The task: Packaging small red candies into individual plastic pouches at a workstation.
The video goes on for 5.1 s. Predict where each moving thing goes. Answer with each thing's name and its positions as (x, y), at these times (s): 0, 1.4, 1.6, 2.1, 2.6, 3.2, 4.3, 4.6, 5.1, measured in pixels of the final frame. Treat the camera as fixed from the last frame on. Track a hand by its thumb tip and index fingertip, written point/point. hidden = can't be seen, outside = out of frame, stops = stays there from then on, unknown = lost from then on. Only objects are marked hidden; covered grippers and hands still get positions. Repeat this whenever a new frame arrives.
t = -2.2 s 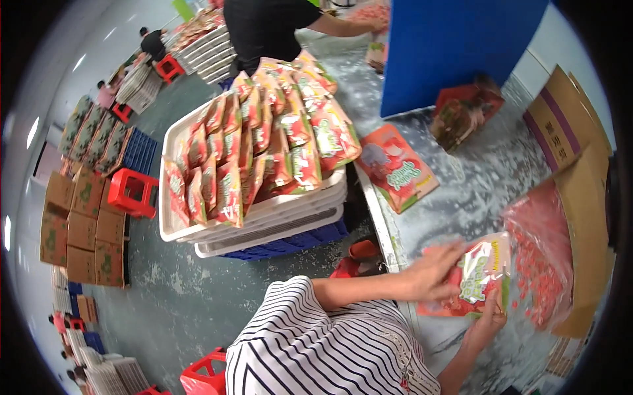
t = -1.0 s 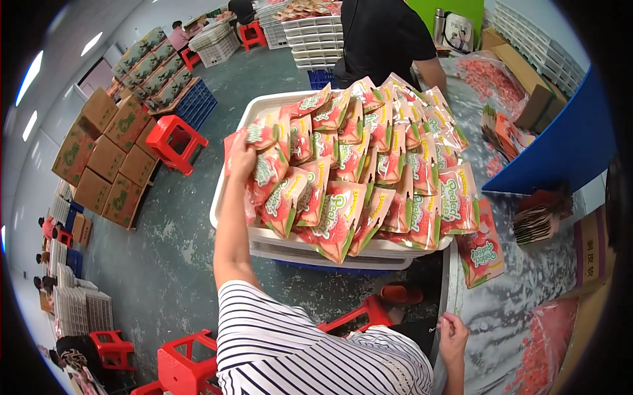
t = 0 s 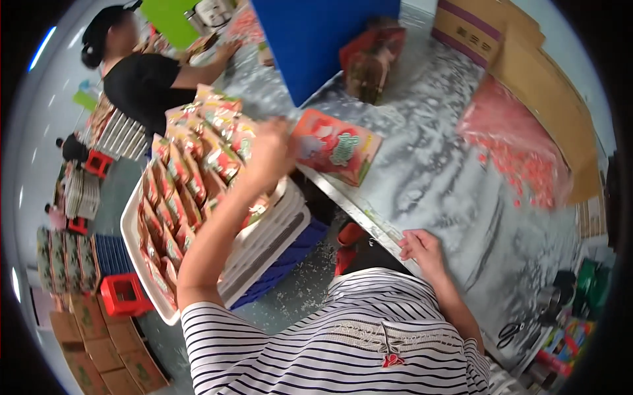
red peach candy pouch: (334, 146) (321, 142) (322, 143) (323, 147) (330, 150) (329, 149) (417, 214) (423, 229) (410, 248)
left hand: (294, 145)/(288, 126) (334, 148)/(333, 155) (336, 152)/(336, 159) (341, 156)/(343, 161) (360, 167)/(347, 160) (359, 173)/(350, 157) (430, 253)/(430, 246) (414, 262)/(440, 249) (411, 274)/(422, 270)
right hand: (410, 235)/(404, 235) (424, 249)/(412, 247) (424, 249)/(412, 247) (426, 249)/(414, 247) (426, 250)/(414, 247) (427, 249)/(415, 247) (424, 247)/(423, 248) (425, 257)/(423, 254) (428, 253)/(426, 251)

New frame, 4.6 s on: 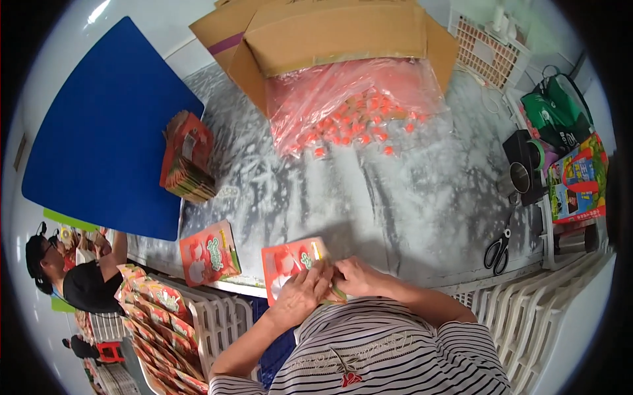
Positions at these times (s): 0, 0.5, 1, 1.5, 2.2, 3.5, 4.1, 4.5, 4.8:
red peach candy pouch: (295, 268) (294, 290) (302, 291) (274, 282) (282, 283) (285, 279) stops
pile of wrapped red candies: (356, 124) (356, 124) (356, 124) (356, 124) (358, 140) (353, 168) (356, 172) (359, 170) (355, 166)
left hand: (319, 291)/(329, 267) (319, 305)/(326, 295) (332, 313)/(337, 303) (309, 265)/(303, 258) (297, 254)/(293, 252) (298, 248)/(293, 247) (300, 246)/(294, 245) stops
right hand: (332, 277)/(331, 274) (334, 270)/(336, 267) (334, 273)/(339, 271) (362, 197)/(366, 188) (371, 121)/(370, 111) (362, 154)/(360, 138) (371, 205)/(377, 173) (369, 201)/(375, 173) (371, 200)/(377, 174)

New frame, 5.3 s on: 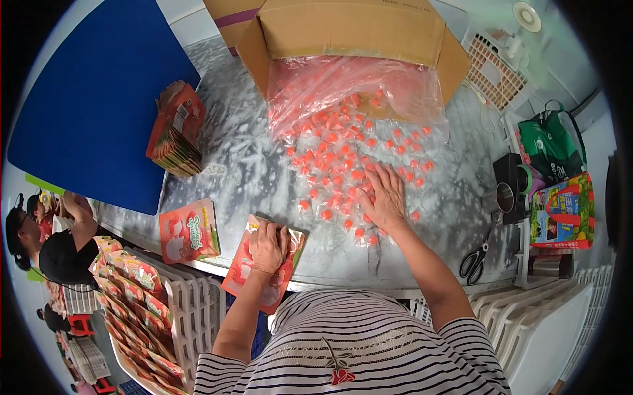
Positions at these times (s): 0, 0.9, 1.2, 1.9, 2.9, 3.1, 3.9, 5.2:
right hand: (360, 193)/(369, 170) (360, 192)/(370, 170) (362, 191)/(370, 170) (363, 190)/(370, 169) (368, 184)/(373, 166) (368, 184)/(373, 165) (345, 182)/(350, 153) (347, 219)/(342, 213)

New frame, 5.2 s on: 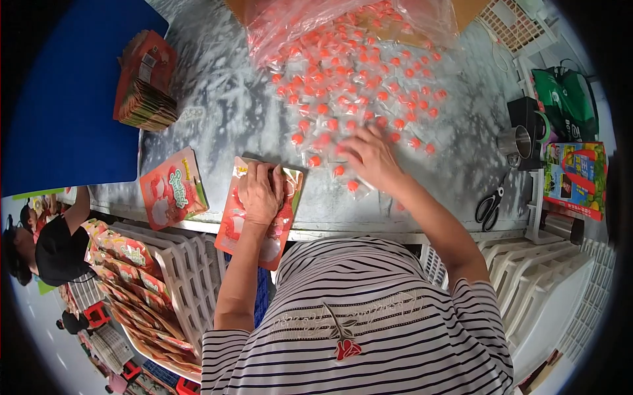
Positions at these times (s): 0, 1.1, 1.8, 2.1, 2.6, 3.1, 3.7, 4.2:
red peach candy pouch: (260, 211) (261, 211) (281, 223) (291, 213) (300, 216) (310, 220) (313, 218) (315, 217)
handful of wrapped red candies: (361, 156) (349, 181) (367, 169) (350, 192) (354, 193) (355, 194) (355, 192) (355, 187)
left hand: (277, 167)/(270, 168) (278, 167)/(272, 169) (298, 205)/(301, 195) (324, 220)/(328, 202) (343, 229)/(342, 209) (350, 224)/(353, 214) (346, 219)/(349, 209) (350, 223)/(351, 214)
right hand: (350, 153)/(343, 145) (337, 201)/(331, 170) (351, 172)/(354, 170) (336, 196)/(339, 192) (350, 202)/(351, 185) (350, 198)/(357, 193) (345, 192)/(345, 189) (352, 188)/(349, 179)

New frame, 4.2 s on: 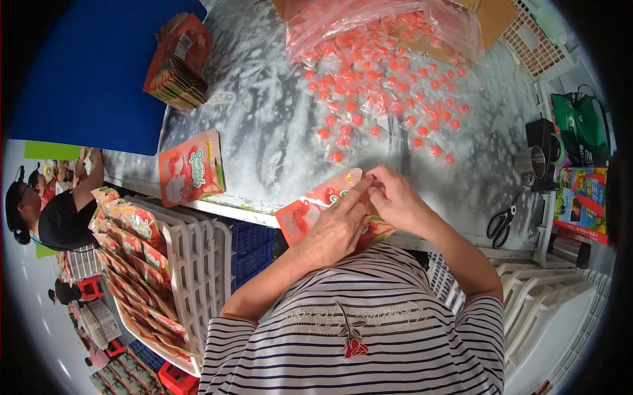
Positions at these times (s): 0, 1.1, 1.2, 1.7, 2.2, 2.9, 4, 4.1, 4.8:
red peach candy pouch: (331, 212) (327, 210) (330, 211) (337, 214) (336, 212) (336, 225) (306, 222) stops
handful of wrapped red candies: (374, 188) (367, 192) (372, 197) (361, 161) (374, 193) hidden hidden hidden hidden
left hand: (366, 221)/(368, 212) (362, 215)/(365, 206) (366, 220)/(366, 211) (368, 221)/(366, 214) (365, 225)/(367, 212) (369, 255)/(375, 240) (326, 229)/(324, 224) stops
right hand: (372, 188)/(369, 179) (372, 191)/(375, 185) (372, 196)/(371, 189) (366, 159)/(356, 153) (376, 191)/(373, 181) (363, 214)/(368, 204) (340, 178)/(334, 153) (351, 182)/(345, 159) (370, 162)/(355, 148)

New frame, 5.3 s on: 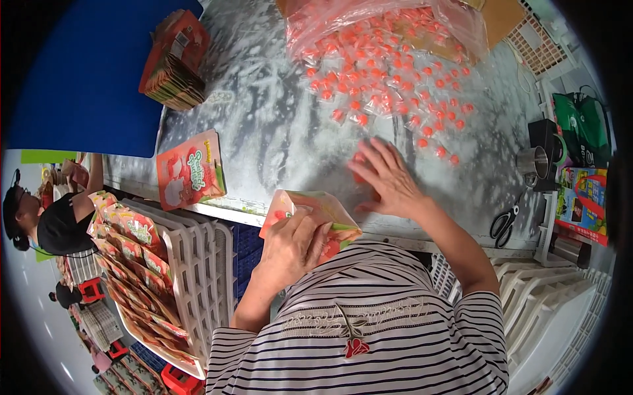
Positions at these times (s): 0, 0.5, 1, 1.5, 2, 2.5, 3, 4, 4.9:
red peach candy pouch: (308, 225) (318, 213) (322, 210) (319, 212) (326, 214) stops
handful of wrapped red candies: (364, 173) (396, 175) (372, 192) hidden hidden hidden hidden hidden hidden
handful of wrapped red candies: hidden hidden hidden hidden hidden (434, 128) (430, 144) (417, 168) (394, 157)
left hand: (325, 230)/(321, 223) (341, 213)/(337, 206) (365, 225)/(365, 216) (342, 208)/(339, 201) (347, 220)/(345, 212) (352, 224)/(348, 219) (349, 223)/(345, 219) (343, 221)/(343, 216) (349, 222)/(349, 215)
right hand: (362, 203)/(355, 160) (394, 167)/(392, 162) (364, 189)/(367, 180) (384, 175)/(376, 161) (398, 177)/(399, 169) (416, 166)/(417, 154) (406, 142)/(414, 122) (440, 156)/(443, 142) (373, 166)/(386, 147)

